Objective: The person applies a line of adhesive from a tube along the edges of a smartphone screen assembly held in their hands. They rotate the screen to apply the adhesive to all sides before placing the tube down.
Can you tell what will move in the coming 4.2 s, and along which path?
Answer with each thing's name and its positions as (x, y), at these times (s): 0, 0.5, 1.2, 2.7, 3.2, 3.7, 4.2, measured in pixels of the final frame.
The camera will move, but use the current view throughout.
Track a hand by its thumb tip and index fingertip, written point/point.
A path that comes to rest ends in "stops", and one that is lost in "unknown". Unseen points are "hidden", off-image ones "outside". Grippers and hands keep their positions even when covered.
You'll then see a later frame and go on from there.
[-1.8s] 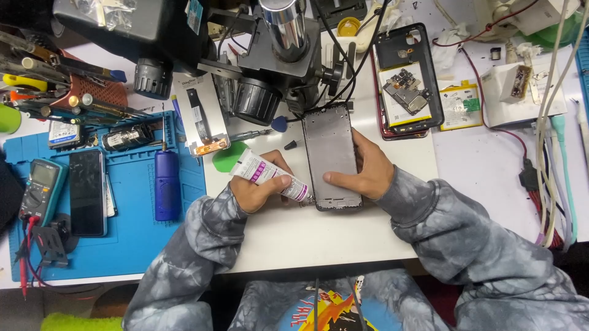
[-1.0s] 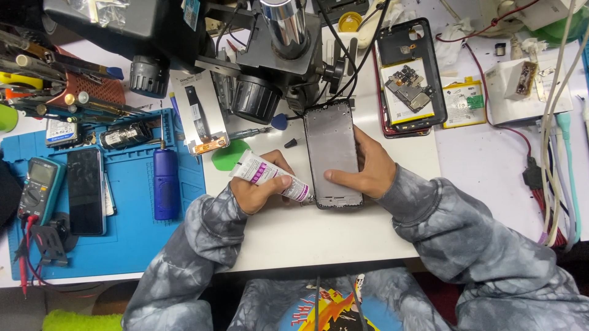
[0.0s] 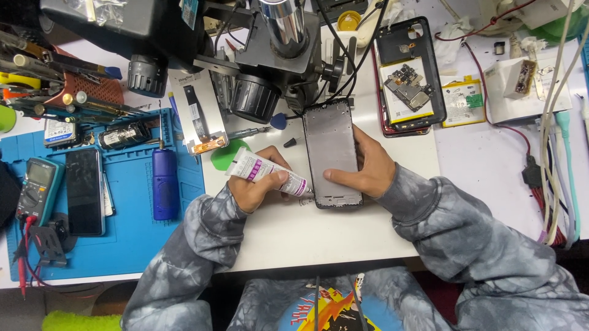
left hand: (285, 173)/(286, 172) (285, 171)/(286, 171) (285, 171)/(286, 169) (284, 167)/(287, 165) (286, 166)/(290, 163) (287, 167)/(290, 164) (280, 163)/(285, 159)

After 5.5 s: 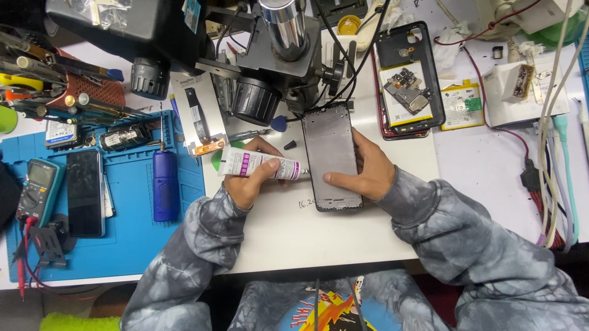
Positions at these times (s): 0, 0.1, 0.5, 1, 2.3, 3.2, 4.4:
white and purple adhesive tube: (260, 165) (263, 169) (267, 172) (272, 181) stops
left hand: (280, 161)/(284, 158) (284, 167)/(287, 164) (283, 170)/(286, 169) (293, 185)/(295, 183) stops

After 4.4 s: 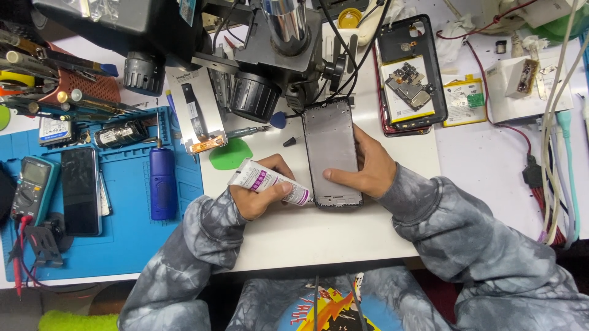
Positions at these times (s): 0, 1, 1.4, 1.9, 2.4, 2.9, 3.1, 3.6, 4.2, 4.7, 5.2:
white and purple adhesive tube: (271, 182) (270, 181) (272, 183) (271, 183) (268, 178) (265, 175) (264, 175) (253, 164) (254, 161) (235, 155) (237, 155)
black-edged grey smartphone screen frame: (332, 152) (332, 151) (332, 151) (332, 152) (331, 152) (332, 152) (332, 153) (332, 154) (331, 155) (327, 167) (319, 186)
left hand: (291, 184)/(292, 181) (289, 180)/(291, 178) (293, 185)/(294, 182) (292, 184)/(293, 182) (287, 177)/(289, 174) (283, 172)/(286, 169) (282, 172)/(285, 169) (270, 157)/(274, 153) (271, 152)/(274, 149) (247, 150)/(259, 149) (247, 153)/(261, 151)
right hand: (324, 173)/(329, 137) (324, 173)/(330, 132) (324, 173)/(329, 135) (324, 174)/(329, 135) (323, 174)/(329, 136) (324, 174)/(330, 137) (324, 174)/(330, 136) (324, 173)/(328, 136) (323, 174)/(328, 134) (327, 178)/(325, 155) (323, 187)/(319, 171)

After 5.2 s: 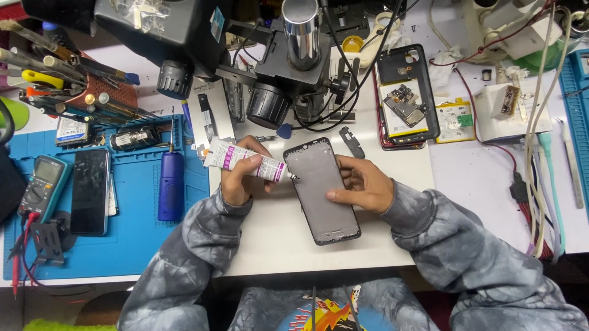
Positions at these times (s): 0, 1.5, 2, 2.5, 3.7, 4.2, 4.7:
black-edged grey smartphone screen frame: (322, 191) (340, 150) (333, 146) (330, 152) (332, 152) (351, 152) (354, 151)
left hand: (257, 159)/(269, 158) (251, 170)/(273, 172) (243, 161)/(262, 162) (238, 160)/(258, 159) (240, 164)/(259, 161) (254, 152)/(261, 151) (262, 155)/(266, 155)
right hand: (326, 192)/(322, 178) (346, 165)/(346, 135) (383, 135)/(346, 122) (398, 125)/(337, 128) (363, 174)/(348, 145) (368, 170)/(367, 157) (369, 168)/(374, 163)

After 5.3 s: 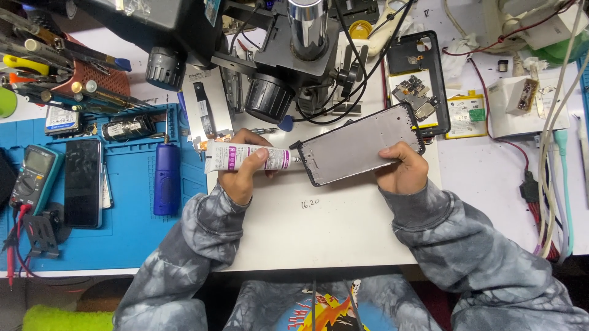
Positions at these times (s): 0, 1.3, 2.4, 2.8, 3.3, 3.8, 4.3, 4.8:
left hand: (260, 150)/(265, 147) (262, 151)/(266, 148) (257, 148)/(261, 143) (259, 149)/(264, 144) (260, 148)/(264, 141) (263, 150)/(267, 145) (270, 157)/(273, 154) (271, 157)/(275, 154)

